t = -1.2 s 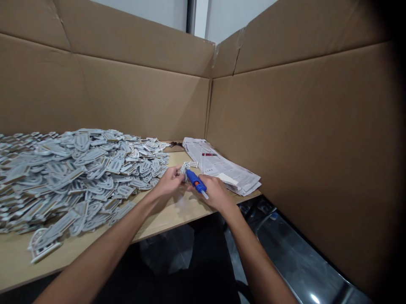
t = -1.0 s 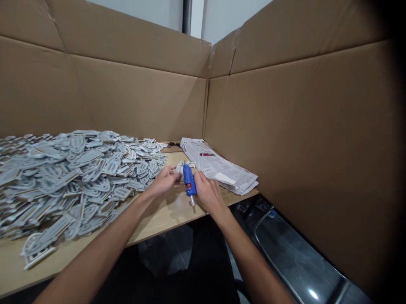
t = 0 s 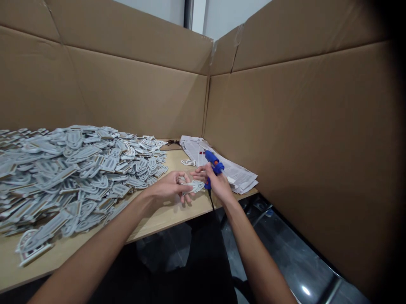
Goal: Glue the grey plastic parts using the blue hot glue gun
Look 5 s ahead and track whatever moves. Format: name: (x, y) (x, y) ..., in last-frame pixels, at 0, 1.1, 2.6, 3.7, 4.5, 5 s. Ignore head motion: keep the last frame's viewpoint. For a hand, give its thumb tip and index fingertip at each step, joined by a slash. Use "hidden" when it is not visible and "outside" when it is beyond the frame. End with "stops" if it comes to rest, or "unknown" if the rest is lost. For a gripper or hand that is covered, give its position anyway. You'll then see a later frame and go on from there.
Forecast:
blue hot glue gun: (213, 163) (205, 170) (199, 175) (207, 165) (210, 163) (211, 164)
grey arched plastic part: (195, 187) (181, 172) (182, 174) (184, 177) (189, 199) (187, 196)
left hand: (197, 188)/(191, 185) (185, 167)/(181, 174) (184, 169)/(181, 176) (186, 174)/(182, 178) (196, 194)/(188, 202) (194, 189)/(186, 197)
right hand: (206, 162)/(200, 170) (201, 173)/(201, 180) (193, 181)/(194, 183) (198, 171)/(202, 172) (204, 165)/(197, 176) (209, 164)/(203, 175)

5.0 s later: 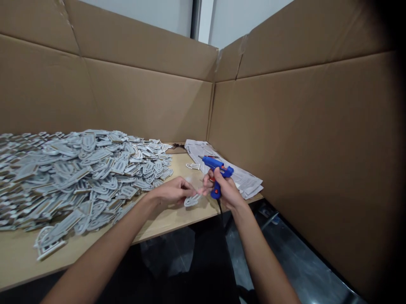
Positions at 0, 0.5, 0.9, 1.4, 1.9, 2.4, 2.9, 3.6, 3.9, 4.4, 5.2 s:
blue hot glue gun: (216, 168) (226, 165) (222, 167) (202, 180) (203, 180) (211, 172) stops
grey arched plastic part: (192, 199) (110, 121) hidden hidden hidden hidden hidden hidden hidden hidden hidden
grey arched plastic part: (193, 166) (193, 166) (195, 164) (186, 161) (192, 172) (201, 177) (205, 182) (186, 174) (196, 175) (199, 176) (193, 173)
left hand: (199, 192)/(191, 200) (114, 122)/(115, 125) (189, 168)/(191, 160) (181, 163)/(182, 168) (192, 171)/(190, 178) (199, 182)/(198, 179) (204, 183)/(201, 181) (188, 171)/(181, 173) (195, 173)/(192, 172) (202, 180)/(201, 174) (196, 170)/(193, 174)
right hand: (214, 168)/(208, 179) (224, 163)/(219, 175) (214, 169)/(213, 177) (204, 192)/(202, 181) (205, 191)/(203, 185) (209, 181)/(209, 177) (207, 180)/(208, 177) (208, 179)/(210, 177) (206, 178)/(208, 176) (206, 177)/(209, 177) (208, 176)/(209, 177)

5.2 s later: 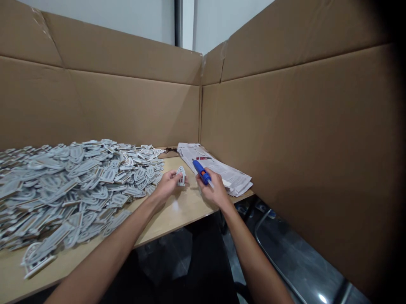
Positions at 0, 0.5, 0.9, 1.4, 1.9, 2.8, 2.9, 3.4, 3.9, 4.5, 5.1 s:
blue hot glue gun: (202, 171) (201, 171) (199, 172) (193, 174) (199, 173) (196, 177) (196, 176) (198, 175) (198, 176) (193, 178) (190, 182)
grey arched plastic part: (181, 177) (188, 181) (188, 182) (186, 180) (181, 175) (180, 171) stops
left hand: (186, 174)/(185, 177) (194, 191)/(196, 181) (188, 194)/(196, 176) (190, 191)/(195, 177) (188, 174)/(187, 175) (182, 180)/(183, 168) (183, 180)/(183, 167) (184, 177)/(184, 168) (184, 176)/(184, 167) (183, 179)/(187, 169) (181, 178)/(182, 177)
right hand: (198, 178)/(200, 179) (197, 177)/(200, 180) (196, 181)/(199, 182) (194, 186)/(194, 183) (195, 177)/(200, 181) (190, 181)/(189, 180) (190, 181)/(189, 180) (191, 180)/(192, 183) (191, 180)/(193, 184) (188, 184)/(191, 185) (194, 191)/(189, 188)

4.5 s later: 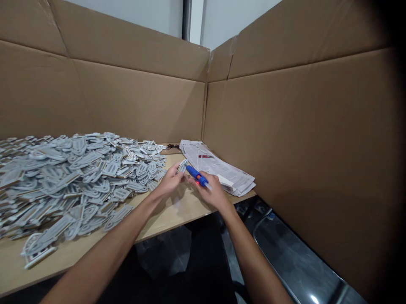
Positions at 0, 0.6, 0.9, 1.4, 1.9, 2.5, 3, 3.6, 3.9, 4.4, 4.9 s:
blue hot glue gun: (197, 176) (192, 180) (203, 170) (216, 164) (219, 163) (204, 173) (201, 176) (202, 175) (200, 175) (197, 177) (206, 166)
grey arched plastic part: (183, 167) (183, 167) (188, 171) (192, 181) (193, 181) (184, 174) (184, 176) (184, 176) (184, 176) (184, 176) (187, 179)
left hand: (186, 176)/(190, 167) (184, 175)/(185, 174) (188, 177)/(191, 175) (198, 183)/(197, 183) (196, 180)/(190, 181) (186, 170)/(185, 175) (187, 172)/(188, 177) (187, 173)/(188, 177) (187, 172)/(188, 177) (186, 172)/(186, 179) (191, 177)/(189, 182)
right hand: (191, 181)/(194, 183) (197, 188)/(191, 185) (198, 176)/(199, 175) (210, 164)/(202, 177) (213, 162)/(203, 174) (199, 178)/(201, 181) (195, 180)/(199, 184) (195, 181)/(201, 186) (194, 181)/(199, 186) (190, 183)/(198, 186) (199, 172)/(201, 174)

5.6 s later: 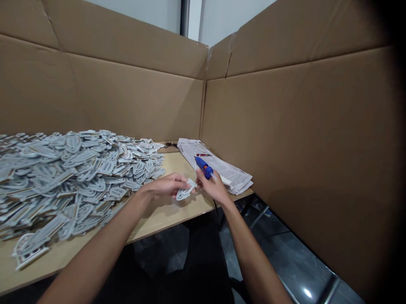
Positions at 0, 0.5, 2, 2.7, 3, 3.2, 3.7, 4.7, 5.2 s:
blue hot glue gun: (204, 167) (206, 165) (211, 165) (210, 163) (208, 164) (211, 162) (216, 162) (211, 168) (221, 164)
right hand: (197, 170)/(197, 177) (199, 168)/(197, 178) (205, 165)/(201, 173) (210, 161)/(200, 169) (206, 163)/(198, 171) (209, 162)/(201, 169) (214, 161)/(206, 169) (209, 168)/(203, 179) (219, 162)/(213, 171)

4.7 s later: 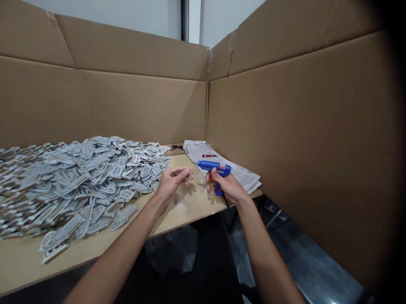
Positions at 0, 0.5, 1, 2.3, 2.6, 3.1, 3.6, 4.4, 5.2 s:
blue hot glue gun: (214, 169) (225, 165) (234, 163) (231, 164) stops
left hand: (192, 171)/(192, 172) (213, 209)/(211, 215) (220, 303)/outside (147, 201)/(151, 206) (159, 213)/(163, 215) unknown
right hand: (212, 169)/(207, 180) (222, 162)/(217, 172) (229, 160)/(224, 171) (225, 163)/(222, 173) stops

